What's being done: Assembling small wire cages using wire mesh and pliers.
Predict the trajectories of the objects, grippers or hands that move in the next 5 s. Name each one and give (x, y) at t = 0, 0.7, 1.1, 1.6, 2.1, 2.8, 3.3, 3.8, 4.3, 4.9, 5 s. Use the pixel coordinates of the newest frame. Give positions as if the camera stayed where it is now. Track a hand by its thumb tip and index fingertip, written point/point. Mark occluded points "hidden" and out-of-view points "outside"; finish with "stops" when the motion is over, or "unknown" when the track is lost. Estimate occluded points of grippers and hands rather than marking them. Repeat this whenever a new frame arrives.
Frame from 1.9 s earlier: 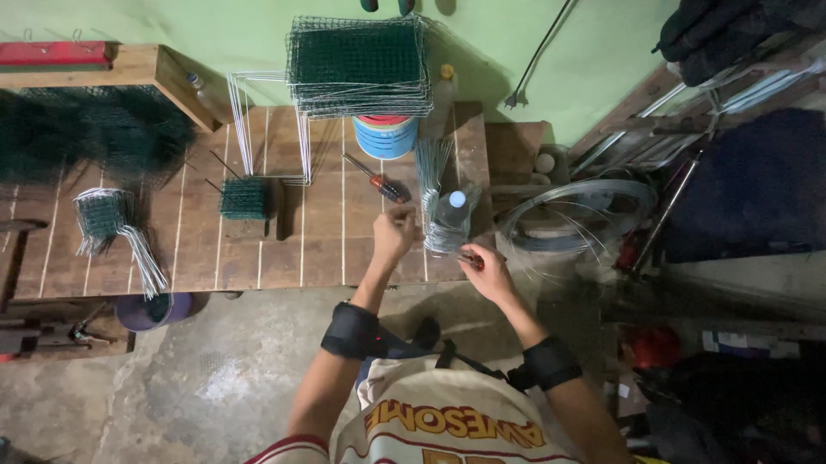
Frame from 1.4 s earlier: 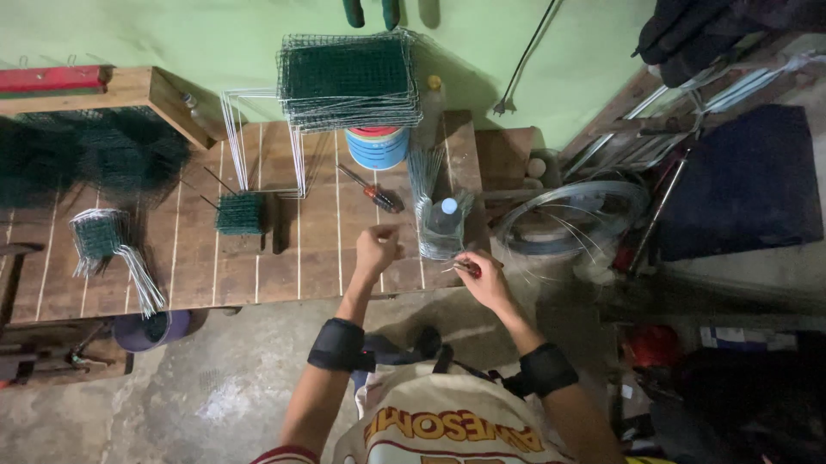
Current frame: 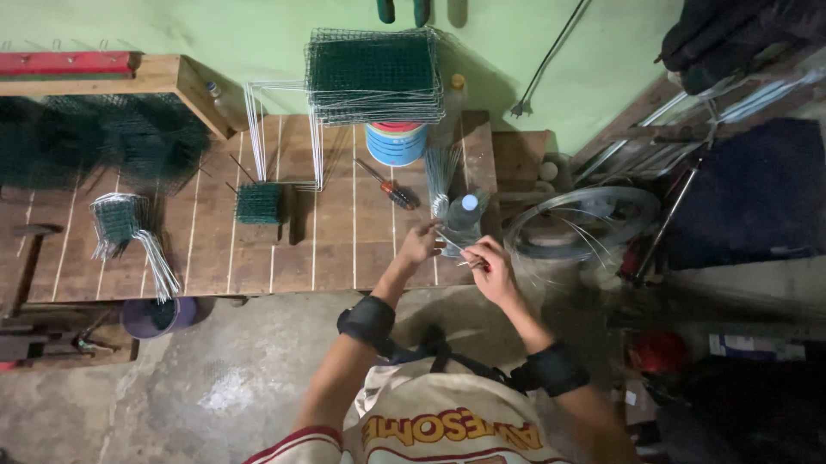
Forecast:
red-handled needle-nose pliers: (476, 262) (474, 275) (486, 258) (472, 222) (359, 221) (342, 167) (333, 145) (328, 136) (309, 96) (294, 87) (289, 87)
bent silver wire frame with long tail: (450, 242) (448, 252) (459, 226) (423, 213) (309, 188) (209, 111) (194, 101) (178, 77) (162, 75) (172, 90) (171, 88)
small green wire mesh square: hidden hidden hidden hidden hidden hidden hidden hidden (301, 87) (276, 71) (267, 70)
left hand: (439, 226)/(443, 221) (446, 230)/(439, 221) (443, 230)/(435, 216) (398, 198)/(418, 187) (283, 215)/(287, 170) (194, 148)/(185, 96) (184, 138)/(172, 92) (162, 109)/(158, 68) (124, 82)/(131, 44) (159, 96)/(153, 43) (156, 88)/(153, 42)
right hand: (470, 256)/(466, 250) (465, 267)/(461, 261) (488, 241)/(478, 231) (455, 232)/(446, 225) (346, 227)/(333, 214) (327, 191)/(334, 135) (319, 166)/(325, 122) (312, 155)/(323, 99) (295, 87)/(301, 89) (276, 86)/(288, 65) (268, 87)/(288, 53)

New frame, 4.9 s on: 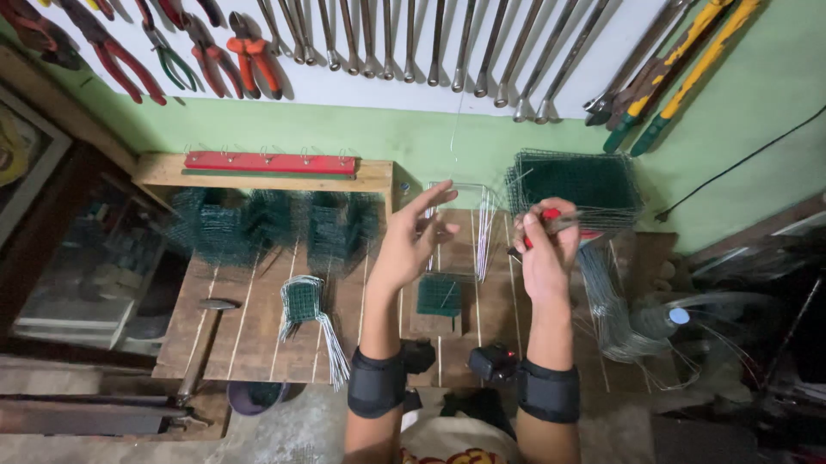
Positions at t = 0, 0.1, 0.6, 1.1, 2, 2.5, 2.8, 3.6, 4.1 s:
red-handled needle-nose pliers: (550, 222) (547, 222) (534, 227) (534, 239) (530, 249) stops
bent silver wire frame with long tail: (452, 222) (453, 221) (481, 227) (484, 226) (475, 226) (475, 229) (472, 230) stops
small green wire mesh square: (532, 206) (526, 205) (485, 208) (484, 202) (461, 222) stops
left hand: (436, 224)/(445, 183) (442, 220)/(444, 181) (456, 229)/(461, 192) (454, 217)/(436, 179) (475, 254)/(466, 205) (480, 255)/(470, 209) (475, 255)/(463, 207) (469, 258)/(460, 210) (466, 257)/(456, 208)
right hand: (528, 218)/(547, 202) (525, 220)/(551, 193) (512, 213)/(521, 211) (513, 220)/(527, 222) (521, 223)/(513, 222) (516, 227)/(510, 224) (512, 231)/(508, 226) (514, 237)/(506, 226) (511, 236)/(503, 232)

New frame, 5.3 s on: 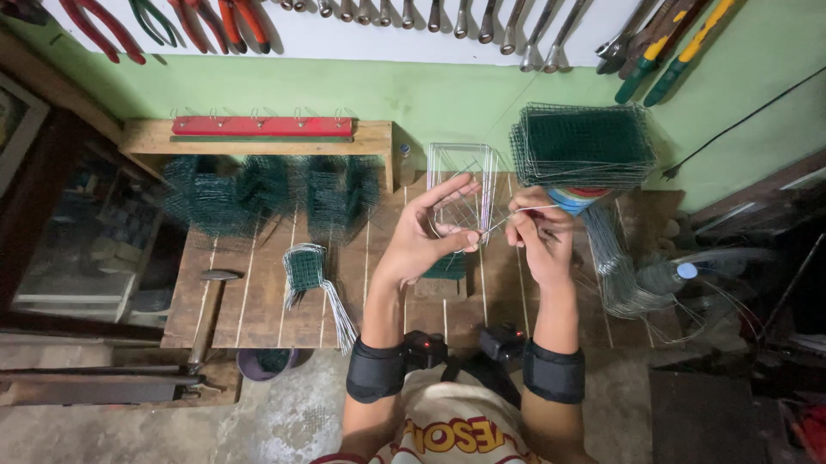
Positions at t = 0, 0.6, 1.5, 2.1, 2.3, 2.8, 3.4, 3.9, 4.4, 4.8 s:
red-handled needle-nose pliers: (542, 228) (549, 238) (551, 230) (532, 219) (537, 221) (537, 215) (519, 206) (508, 208) stops
bent silver wire frame with long tail: (480, 206) (486, 210) (488, 204) (475, 192) (475, 192) (478, 193) (460, 190) (469, 192) (468, 194) (468, 200)
small green wire mesh square: (465, 206) (470, 217) (473, 204) (461, 195) (461, 196) (464, 197) (452, 193) (458, 198) stops
left hand: (472, 239)/(468, 176) (477, 248)/(480, 188) (482, 236)/(478, 183) (466, 224)/(462, 185) (464, 225)/(463, 188) (472, 227)/(466, 185) (459, 219)/(447, 173) (465, 225)/(458, 184) (463, 225)/(457, 186) (462, 231)/(452, 179)
right hand: (516, 215)/(517, 203) (525, 220)/(518, 219) (525, 215)/(525, 216) (506, 209)/(505, 214) (508, 207)/(503, 204) (513, 204)/(513, 202) (509, 210)/(502, 210) (500, 207)/(503, 219) (503, 206)/(495, 212) (503, 213)/(499, 220)

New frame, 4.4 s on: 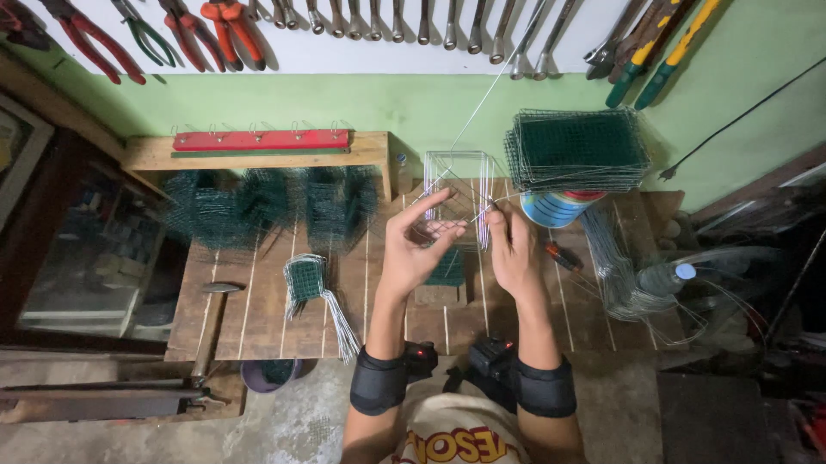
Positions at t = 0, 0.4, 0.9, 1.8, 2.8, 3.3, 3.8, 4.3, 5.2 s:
red-handled needle-nose pliers: (498, 213) (498, 216) (519, 233) hidden hidden (520, 227) (531, 232) (535, 236) (540, 241)
bent silver wire frame with long tail: (461, 200) (461, 205) (468, 221) (478, 208) (483, 212) (476, 213) (480, 217) (481, 218) (492, 223)
small green wire mesh square: (452, 206) (452, 211) (454, 223) (456, 218) (460, 224) (462, 224) (467, 227) (468, 228) (478, 231)
left hand: (457, 231)/(450, 192) (456, 237)/(444, 185) (455, 256)/(454, 195) (463, 232)/(463, 211) (472, 237)/(473, 215) (472, 249)/(459, 193) (478, 256)/(465, 195) (477, 260)/(467, 202) (488, 262)/(479, 202)
right hand: (496, 211)/(490, 217) (496, 217)/(494, 225) (498, 240)/(507, 227) (512, 215)/(499, 234) (518, 214)/(512, 242) (521, 227)/(519, 240) (522, 235)/(522, 235) (530, 238)/(530, 245) (546, 247)/(533, 247)

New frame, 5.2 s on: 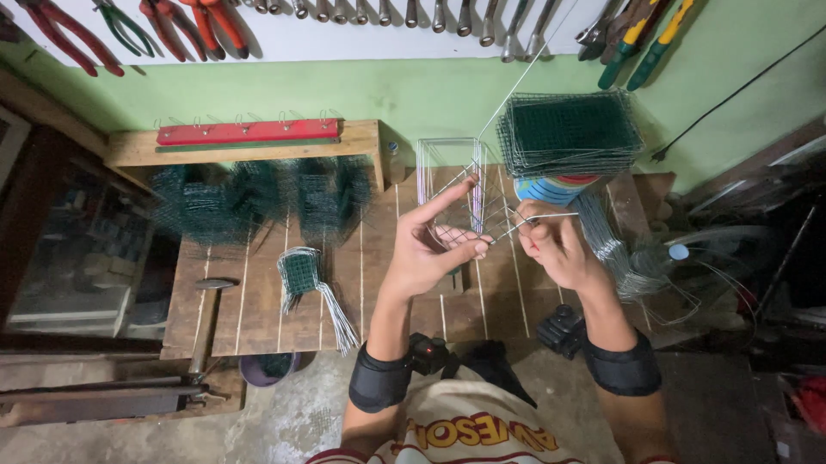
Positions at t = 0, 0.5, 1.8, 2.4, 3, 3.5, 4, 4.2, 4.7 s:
red-handled needle-nose pliers: (532, 223) (531, 224) (528, 215) (551, 196) (534, 197) (578, 194) (619, 203) stops
bent silver wire frame with long tail: (483, 205) (483, 205) (471, 195) (475, 209) (457, 205) (503, 223) (534, 233) stops
small green wire mesh square: (469, 214) (469, 214) (456, 201) (444, 207) (443, 208) (498, 227) (531, 232) stops
left hand: (478, 245)/(468, 184) (478, 245)/(468, 183) (469, 230)/(454, 169) (449, 212)/(445, 183) (467, 221)/(434, 181) (498, 229)/(508, 211) (538, 238)/(540, 228) stops
right hand: (538, 228)/(525, 230) (533, 227)/(520, 218) (514, 215)/(510, 212) (528, 186)/(523, 198) (507, 194)/(505, 183) (556, 188)/(543, 188) (612, 187)/(606, 184) (619, 190)/(609, 183) (595, 190)/(598, 184)

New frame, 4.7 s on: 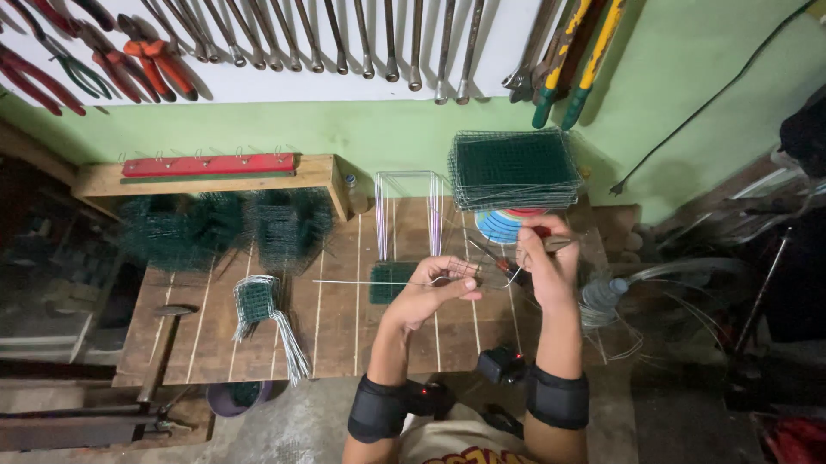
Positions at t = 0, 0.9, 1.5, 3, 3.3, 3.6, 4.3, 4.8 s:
red-handled needle-nose pliers: (549, 246) (550, 234) (530, 252) (538, 244) stops
bent silver wire frame with long tail: (472, 277) (481, 265) (471, 269) (471, 271) (474, 262) (475, 259) stops
small green wire mesh square: (467, 273) (468, 263) (464, 266) (458, 270) (452, 260) stops
left hand: (472, 284)/(476, 273) (478, 271)/(477, 252) (470, 266)/(474, 257) (462, 266)/(462, 265) (462, 260)/(451, 246) (467, 257)/(445, 230) (445, 248)/(459, 243) (466, 253)/(459, 236)
right hand: (523, 232)/(525, 226) (543, 221)/(532, 216) (519, 230)/(509, 238) (511, 238)/(508, 214) (514, 231)/(514, 209) (516, 228)/(517, 204) (516, 232)/(523, 203) (507, 232)/(516, 203)

